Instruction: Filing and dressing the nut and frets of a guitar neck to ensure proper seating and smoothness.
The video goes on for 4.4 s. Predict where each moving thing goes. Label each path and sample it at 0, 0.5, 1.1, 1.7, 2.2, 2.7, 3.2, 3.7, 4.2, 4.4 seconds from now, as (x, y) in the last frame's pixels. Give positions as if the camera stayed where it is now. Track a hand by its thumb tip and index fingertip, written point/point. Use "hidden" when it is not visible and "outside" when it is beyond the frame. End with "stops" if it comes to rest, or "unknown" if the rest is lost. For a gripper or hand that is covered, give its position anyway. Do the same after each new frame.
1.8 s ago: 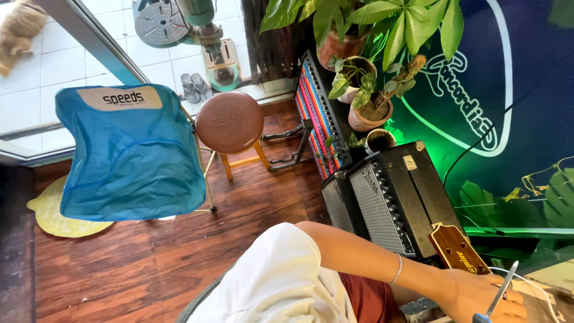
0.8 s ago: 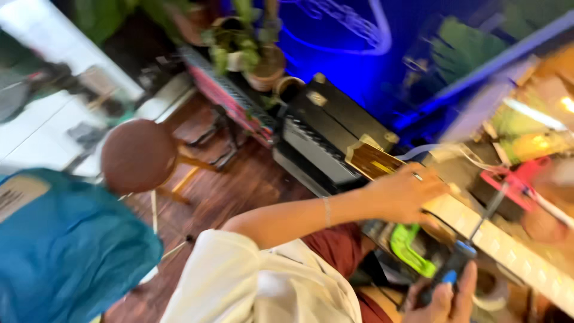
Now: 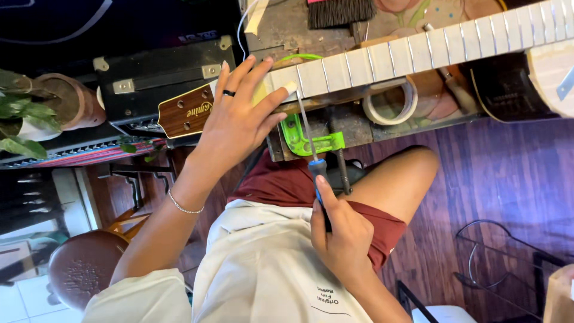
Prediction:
fret file with blue and black handle: (317, 164) (318, 160) (312, 137) (313, 145) (312, 147) (312, 123) (318, 140) (314, 123) (322, 152) (325, 142)
right hand: (321, 203)/(321, 180) (320, 198)/(322, 173) (311, 180)/(314, 145) (315, 186)/(320, 152) (318, 192)/(323, 159) (324, 165)/(324, 131) (335, 175)/(330, 143) (332, 158)/(326, 127) (343, 185)/(336, 156) (346, 180)/(338, 147)

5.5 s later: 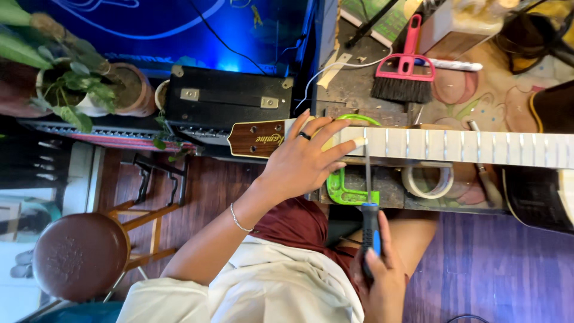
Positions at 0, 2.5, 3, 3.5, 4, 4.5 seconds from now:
fret file with blue and black handle: (370, 206) (356, 241) (363, 249) (372, 214) (364, 189) (372, 204)
right hand: (364, 251)/(381, 213) (349, 272)/(362, 250) (359, 288)/(376, 268) (379, 258)/(379, 220) (365, 234)/(375, 201) (383, 245)/(381, 214)

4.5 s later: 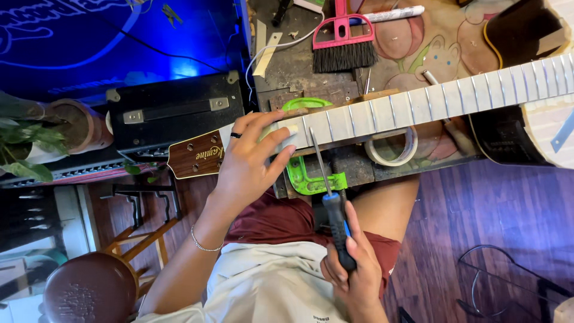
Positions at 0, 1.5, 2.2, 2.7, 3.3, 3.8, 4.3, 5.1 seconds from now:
fret file with blue and black handle: (331, 197) (332, 239) (327, 225) (328, 217) (334, 220) (327, 218) (318, 188) (323, 197)
left hand: (292, 148)/(288, 137) (288, 141)/(291, 145) (292, 136)/(295, 141) (296, 138)/(297, 139) (292, 135)/(297, 139) (290, 141)/(293, 143) stops
right hand: (349, 239)/(344, 203) (333, 280)/(346, 251) (323, 259)/(338, 236) (327, 256)/(340, 234) (339, 261)/(346, 227) (335, 255)/(338, 223) (332, 227)/(332, 196) (322, 242)/(332, 211)

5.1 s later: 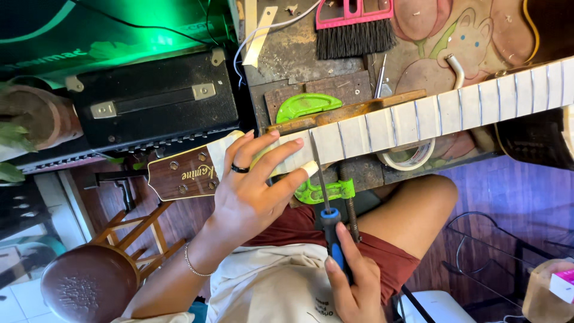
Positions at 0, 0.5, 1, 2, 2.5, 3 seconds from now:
fret file with blue and black handle: (329, 214) (354, 217) (397, 239) (424, 240) (424, 243) (426, 251)
left hand: (293, 171)/(299, 176) (300, 174)/(297, 159) (340, 173)/(335, 131) (341, 170)/(328, 125) (340, 168)/(329, 119) (343, 168)/(331, 126)
right hand: (329, 265)/(340, 229) (355, 268)/(368, 233) (386, 278)/(405, 254) (407, 265)/(427, 250) (404, 267)/(422, 255) (405, 273)/(429, 263)

